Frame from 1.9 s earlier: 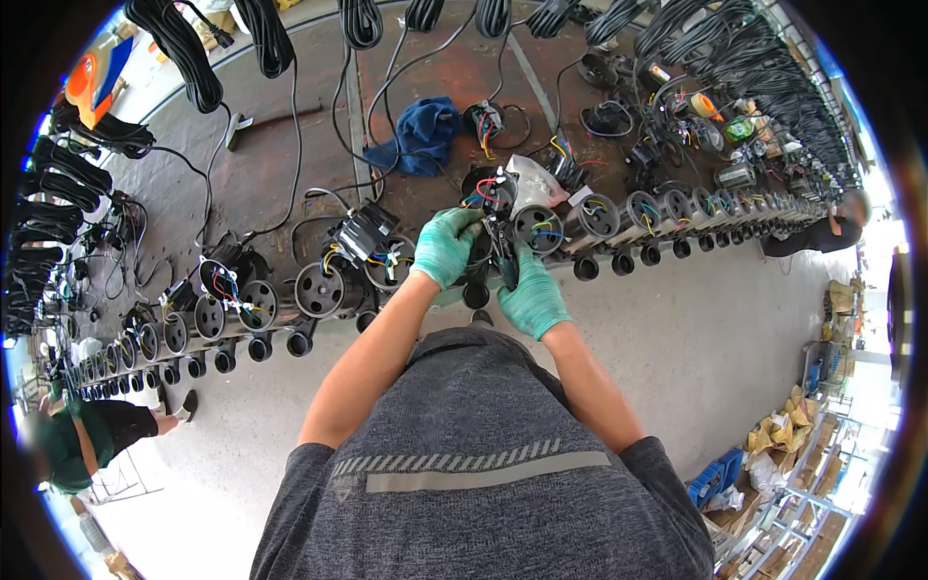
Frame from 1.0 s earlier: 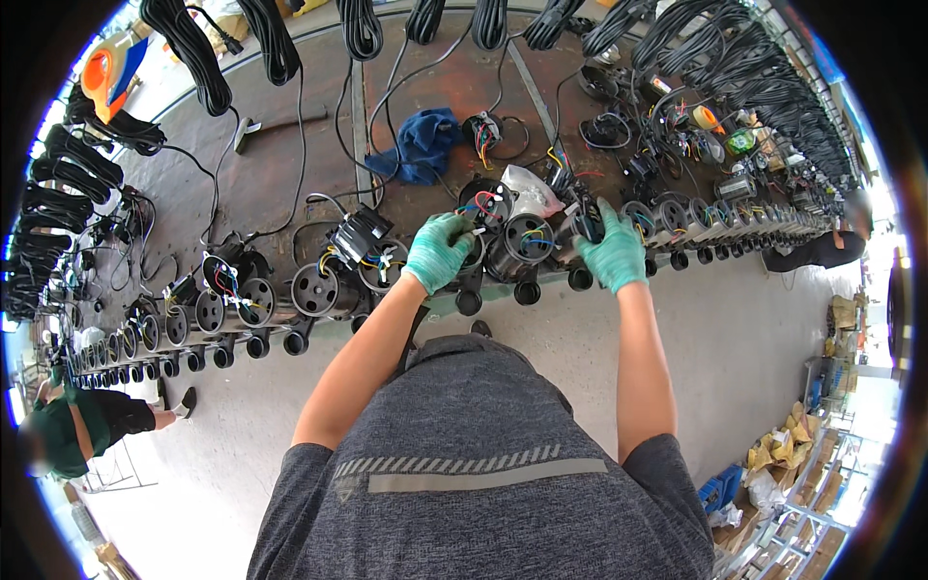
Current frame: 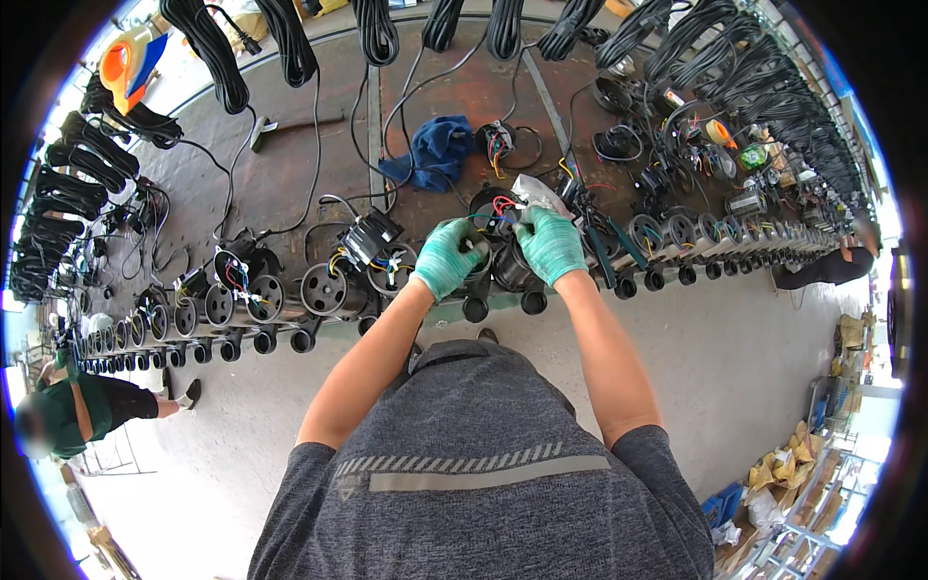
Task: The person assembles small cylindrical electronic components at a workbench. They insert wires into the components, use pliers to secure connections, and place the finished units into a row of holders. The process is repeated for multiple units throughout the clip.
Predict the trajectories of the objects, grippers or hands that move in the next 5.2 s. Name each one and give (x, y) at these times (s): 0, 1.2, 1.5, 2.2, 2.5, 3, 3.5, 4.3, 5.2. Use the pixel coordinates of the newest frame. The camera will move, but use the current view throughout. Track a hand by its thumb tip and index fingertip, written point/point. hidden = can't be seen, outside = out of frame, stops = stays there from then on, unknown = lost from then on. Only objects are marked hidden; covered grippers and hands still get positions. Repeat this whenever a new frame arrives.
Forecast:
black end cap with wires: (493, 207) (443, 199) (442, 200) (456, 202) (462, 208) (462, 207) (468, 212) stops
left hand: (479, 248)/(473, 238) (449, 236)/(452, 224) (448, 234)/(452, 223) (468, 248)/(470, 238) (472, 254)/(473, 244) (476, 257)/(477, 245) (476, 262)/(478, 251) stops
right hand: (519, 228)/(522, 225) (459, 267)/(466, 258) (467, 280)/(467, 273) (497, 268)/(494, 256) (495, 256)/(493, 244) (490, 251)/(492, 243) (493, 260)/(488, 261) (504, 260)/(502, 251) (502, 265)/(492, 253)

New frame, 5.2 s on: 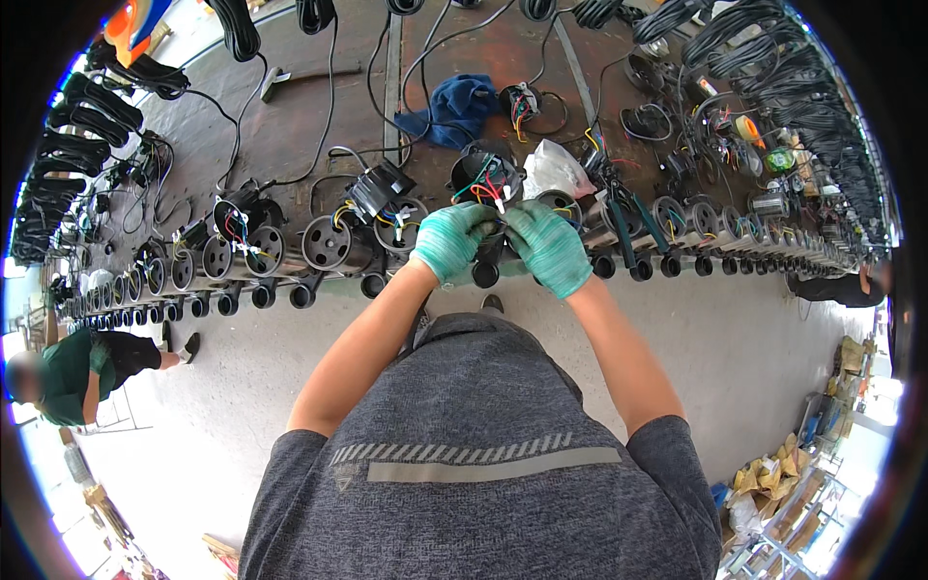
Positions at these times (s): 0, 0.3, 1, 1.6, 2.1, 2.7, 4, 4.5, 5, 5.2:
green-handled crimping pliers: (621, 204) (621, 204) (621, 204) (621, 204) (621, 204) (621, 204) (510, 263) (502, 255) stops
right hand: (519, 231)/(510, 216) (514, 240)/(508, 226) (535, 199)/(543, 192) (560, 149)/(565, 145) (520, 231)/(523, 221) (504, 227)/(507, 223) (507, 298)/(529, 246) (495, 287)/(518, 232) (507, 277)/(519, 230) (502, 277)/(518, 226)

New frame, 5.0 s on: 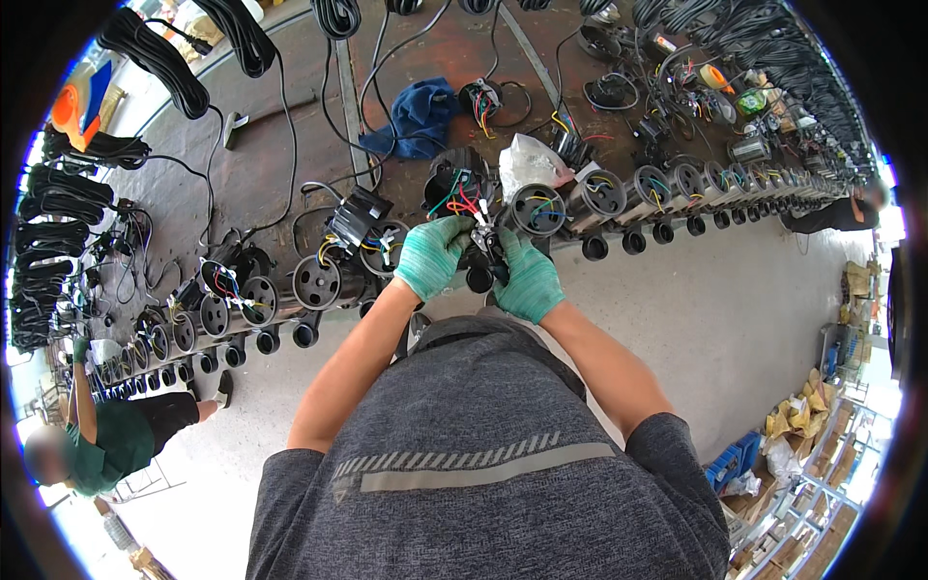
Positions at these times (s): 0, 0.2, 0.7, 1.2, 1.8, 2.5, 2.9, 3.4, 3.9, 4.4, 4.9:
green-handled crimping pliers: (493, 255) (493, 252) (595, 185) stops
left hand: (465, 236)/(466, 220) (467, 234)/(471, 219) (472, 237)/(472, 221) (472, 240)/(476, 219) (463, 232)/(469, 212) (452, 222)/(452, 209) (458, 230)/(464, 212) (468, 239)/(471, 219) (457, 220)/(460, 205) stops
right hand: (500, 277)/(503, 229) (495, 279)/(501, 225) (586, 204)/(603, 161) (486, 178)/(477, 150) (487, 167)/(443, 149) (455, 171)/(416, 159) (476, 236)/(496, 235) (477, 230)/(467, 231) (523, 197)/(520, 208) (477, 217)/(485, 208) (491, 253)/(490, 233)

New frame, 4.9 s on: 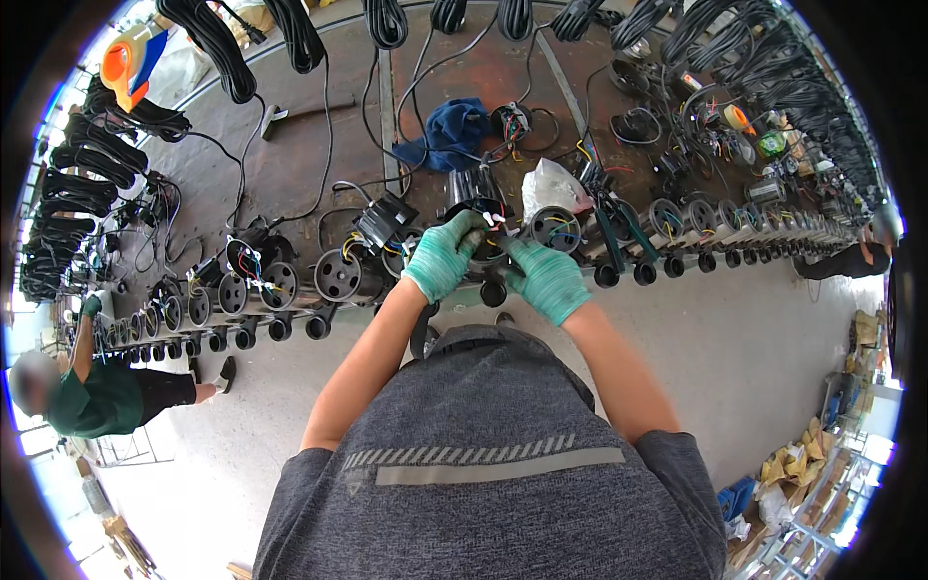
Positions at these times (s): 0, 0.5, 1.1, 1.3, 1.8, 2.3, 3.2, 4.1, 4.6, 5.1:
black end cap with wires: (476, 194) (484, 195) (491, 189) (491, 190) (491, 193) (492, 198) (496, 201) (495, 203) (497, 206) (511, 204)
left hand: (478, 234)/(481, 221) (487, 240)/(490, 228) (491, 234)/(497, 221) (487, 239)/(497, 227) (487, 242)/(497, 228) (494, 253)/(497, 237) (494, 251)/(492, 241) (490, 252)/(487, 246) (489, 258)/(491, 244) (510, 259)/(510, 246)
right hand: (507, 268)/(508, 249) (509, 268)/(508, 259) (508, 267)/(508, 253) (510, 265)/(507, 249) (509, 249)/(509, 235) (510, 249)/(513, 243) (510, 258)/(515, 247) (512, 244)/(503, 252) (545, 204)/(547, 199) (559, 195)/(559, 187)

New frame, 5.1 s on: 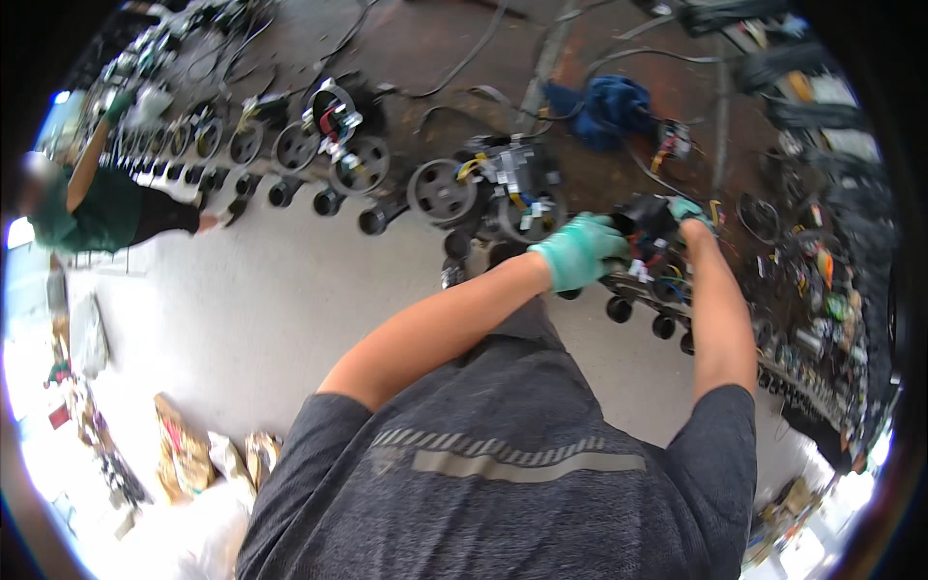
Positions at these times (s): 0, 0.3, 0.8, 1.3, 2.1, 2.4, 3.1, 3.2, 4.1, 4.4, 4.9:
green-handled crimping pliers: (714, 298) (714, 298) (714, 298) (714, 298) (714, 298) (704, 285) (605, 284) (603, 282) (594, 274) (605, 281) (624, 294)
black end cap with wires: (647, 225) (661, 235) (625, 208) stops
left hand: (614, 271)/(622, 259) (623, 275)/(633, 267) (592, 250)/(601, 235) (593, 244)/(598, 231) (597, 247)/(603, 235) (596, 246)/(605, 237) (603, 252)/(608, 237) (602, 252)/(607, 237) stops
right hand: (667, 227)/(668, 218) (694, 216)/(695, 211) (665, 277)/(672, 267) (614, 269)/(625, 260) (639, 266)/(641, 264) (684, 307)/(729, 288) (575, 306)/(612, 276) (574, 303)/(611, 273) (568, 289)/(596, 264) (575, 294)/(612, 260) (595, 314)/(646, 273)

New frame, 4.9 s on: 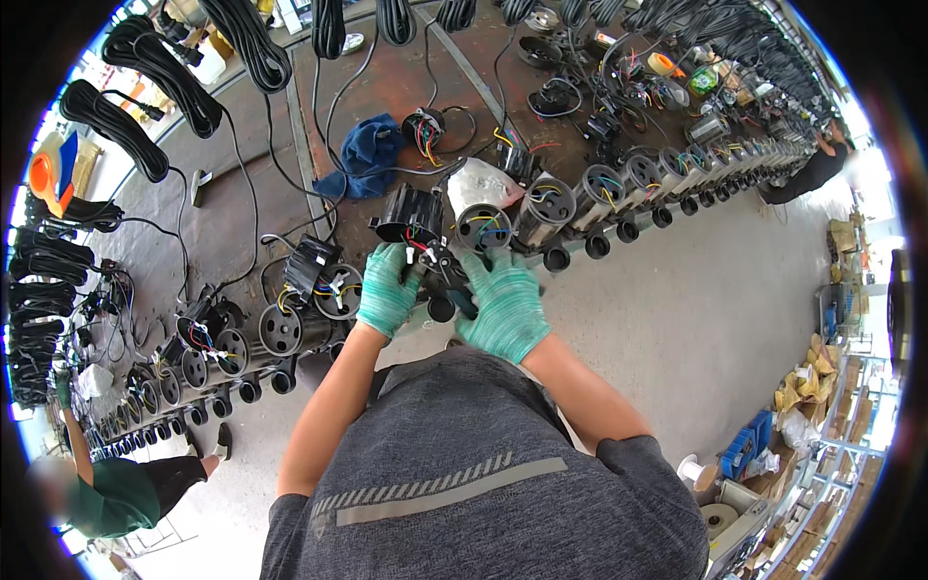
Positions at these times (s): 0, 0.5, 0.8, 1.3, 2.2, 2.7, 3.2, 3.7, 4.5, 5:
green-handled crimping pliers: (451, 283) (497, 285) (603, 174) (633, 165) (648, 172) stops
black end cap with wires: (410, 215) (423, 208) (380, 216) (388, 202) (398, 207) (392, 203) (386, 208) (395, 200) stops
plastic bag of white connectors: (483, 186) (483, 186) (483, 186) (483, 186) (510, 195) (543, 155) (561, 156) stops
black end cap with wires: (423, 128) (423, 128) (423, 128) (423, 128) (423, 128) (423, 128) (420, 134) (455, 130) (496, 213) (507, 217)
left hand: (421, 263)/(414, 252) (430, 264)/(425, 247) (406, 249)/(402, 235) (410, 245)/(407, 212) (433, 251)/(422, 209) (417, 248)/(412, 206) (407, 247)/(401, 213) (418, 228)/(381, 193) (478, 198)/(477, 181) (480, 201)/(480, 186)
right hand: (458, 316)/(466, 247) (524, 311)/(498, 262) (590, 185)/(595, 149) (626, 170)/(630, 146) (533, 189)/(536, 192) (561, 146)/(561, 147) (430, 129)/(434, 124) (471, 120)/(463, 115) (501, 183)/(496, 170) (509, 190)/(506, 185)

